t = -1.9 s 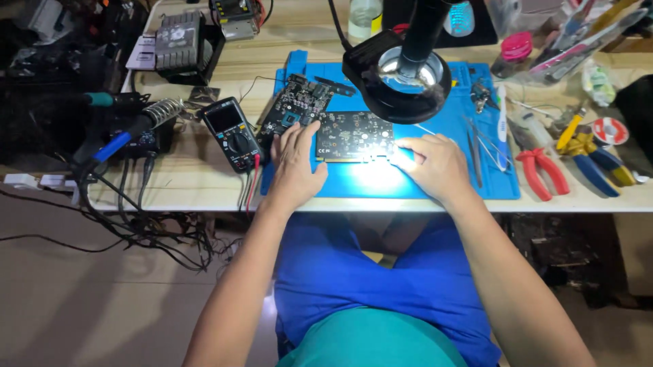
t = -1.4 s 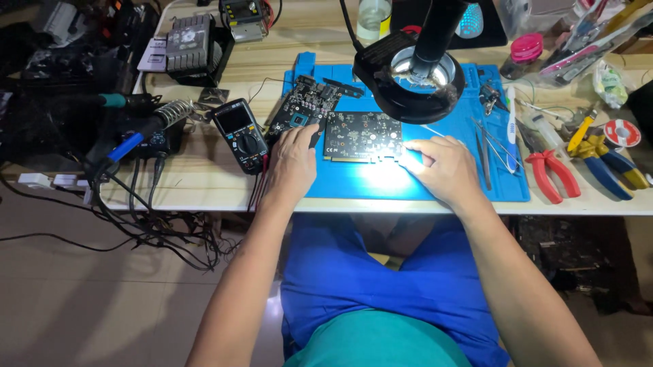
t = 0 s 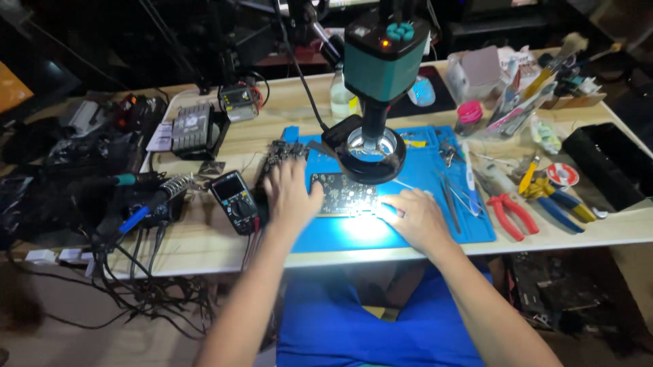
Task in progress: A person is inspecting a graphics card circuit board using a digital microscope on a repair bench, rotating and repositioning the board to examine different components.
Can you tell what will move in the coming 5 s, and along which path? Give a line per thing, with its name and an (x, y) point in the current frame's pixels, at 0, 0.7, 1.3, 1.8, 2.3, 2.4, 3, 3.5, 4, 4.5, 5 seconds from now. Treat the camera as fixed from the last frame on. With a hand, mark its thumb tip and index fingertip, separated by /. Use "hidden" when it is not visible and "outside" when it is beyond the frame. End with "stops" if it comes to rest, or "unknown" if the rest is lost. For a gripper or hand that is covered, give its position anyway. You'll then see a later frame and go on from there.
left hand: (315, 185)/(305, 163) (334, 211)/(311, 190) (332, 213)/(312, 191) (331, 213)/(310, 191) (329, 211)/(310, 192) (329, 211)/(310, 192) (332, 217)/(315, 197) (332, 218)/(320, 200) (333, 219)/(321, 201) stops
right hand: (381, 216)/(379, 202) (375, 215)/(388, 217) (373, 218)/(394, 222) (372, 220)/(391, 223) (374, 221)/(392, 224) (374, 222)/(392, 225) (373, 218)/(391, 224) (378, 212)/(384, 214) (383, 211)/(383, 205) stops

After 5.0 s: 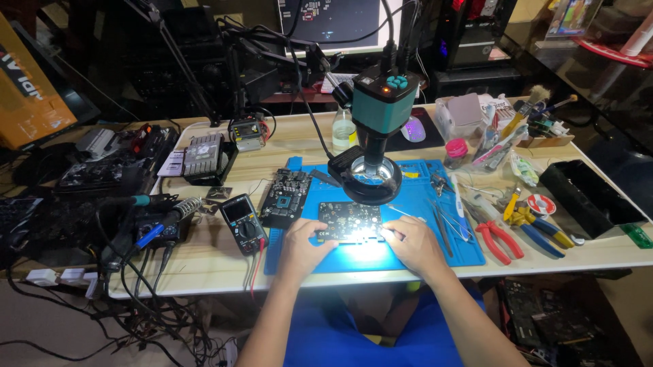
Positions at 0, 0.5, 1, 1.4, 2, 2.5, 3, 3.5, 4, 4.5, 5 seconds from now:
small graphics card with green chip: (349, 222) (351, 221) (354, 222) (354, 223) (355, 223) (356, 222) (357, 221) (357, 220) (360, 220) (363, 221) (367, 221)
left hand: (334, 245)/(326, 228) (332, 243)/(326, 228) (336, 246)/(329, 232) (337, 245)/(329, 233) (337, 246)/(330, 234) (334, 245)/(332, 235) (333, 244)/(333, 234) (334, 241)/(333, 233) (336, 240)/(331, 243) (335, 244)/(334, 241) (336, 246)/(338, 242)
right hand: (384, 235)/(382, 232) (386, 233)/(384, 229) (388, 231)/(386, 225) (389, 231)/(388, 225) (389, 231)/(388, 224) (391, 231)/(390, 224) (391, 229)/(390, 224) (388, 231)/(389, 219) (382, 246)/(393, 217) (386, 236)/(396, 221) (395, 227)/(402, 220)

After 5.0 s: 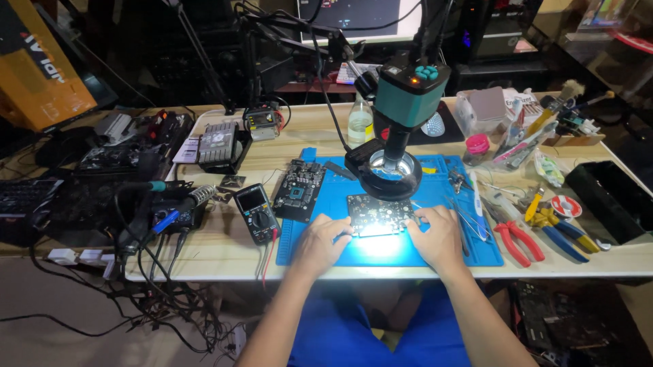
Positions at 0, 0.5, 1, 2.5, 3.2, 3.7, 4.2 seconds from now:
small graphics card with green chip: (380, 215) (382, 216) (383, 218) (388, 221) (389, 222) (378, 231) (374, 230)
left hand: (348, 240)/(350, 235) (348, 242)/(352, 238) (351, 244)/(353, 239) (354, 249)/(357, 241) (355, 249)/(357, 242) (357, 248)/(351, 220) (344, 234)/(335, 201)
right hand: (408, 223)/(415, 215) (411, 222)/(418, 215) (412, 222)/(419, 215) (413, 220)/(420, 213) (412, 220)/(421, 213) (412, 232)/(414, 223) (401, 233)/(401, 227)

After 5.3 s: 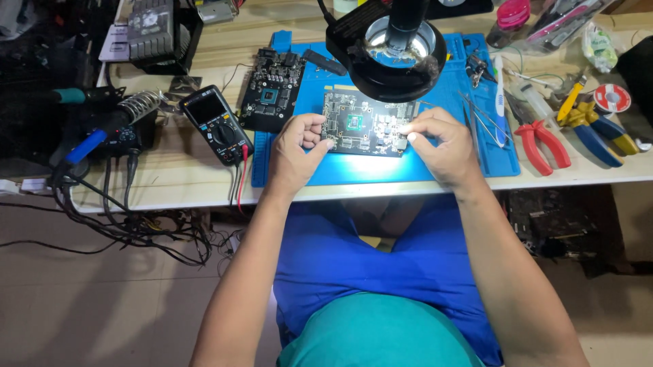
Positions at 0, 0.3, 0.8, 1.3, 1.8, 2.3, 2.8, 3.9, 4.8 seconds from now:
small graphics card with green chip: (367, 122) (367, 123) (371, 125) (369, 129) (371, 122) (353, 134) (375, 161) (387, 124) (384, 125)
left hand: (329, 142)/(323, 119) (330, 143)/(323, 120) (332, 144)/(327, 117) (334, 144)/(329, 115) (336, 145)/(317, 105) (314, 128)/(314, 106) (352, 129)/(349, 93) (348, 123)/(340, 94) (346, 121)/(336, 94)
right hand: (408, 134)/(404, 129) (420, 125)/(421, 119) (415, 122)/(413, 128) (412, 126)/(412, 130) (416, 124)/(416, 127) (403, 131)/(401, 142) (405, 132)/(402, 125) (428, 118)/(435, 108) (422, 122)/(427, 104)

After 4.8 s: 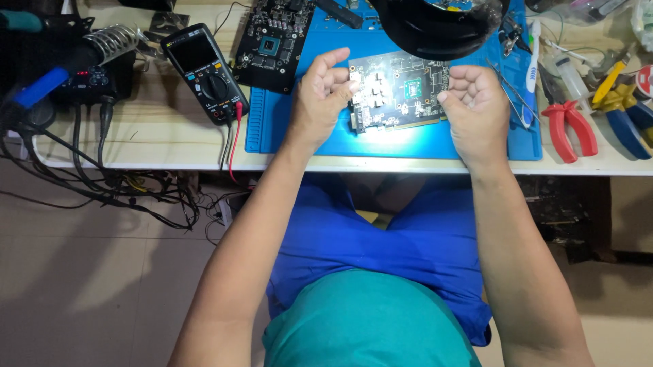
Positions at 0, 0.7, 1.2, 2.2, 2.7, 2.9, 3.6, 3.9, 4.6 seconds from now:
small graphics card with green chip: (399, 92) (399, 99) (404, 107) (405, 84) (404, 84) (405, 84) (399, 87) (391, 87) (382, 84)
left hand: (355, 84)/(347, 51) (351, 98)/(353, 71) (355, 119)/(366, 95) (371, 112)/(374, 77) (371, 115)/(374, 82) (370, 115)/(374, 83) (372, 112)/(371, 96) (366, 108)/(361, 103) (346, 97)/(354, 96)
right hand: (442, 92)/(452, 71) (438, 101)/(452, 82) (439, 109)/(451, 87) (435, 89)/(450, 69) (436, 89)/(449, 68) (436, 90)/(447, 70) (428, 94)/(439, 70) (423, 98)/(434, 72) (408, 113)/(413, 83)

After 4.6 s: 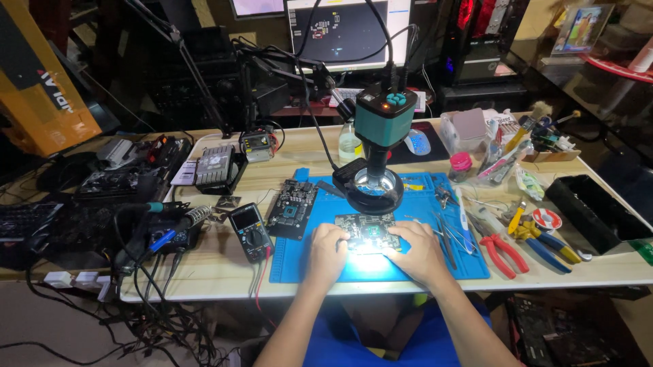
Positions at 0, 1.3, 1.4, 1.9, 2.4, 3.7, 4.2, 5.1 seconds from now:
left hand: (342, 244)/(347, 242) (329, 184)/(320, 183) (356, 171)/(337, 149) (389, 171)/(371, 152) (386, 169)/(373, 154) (339, 253)/(331, 236) (337, 251)/(330, 242) (341, 260)/(329, 249)

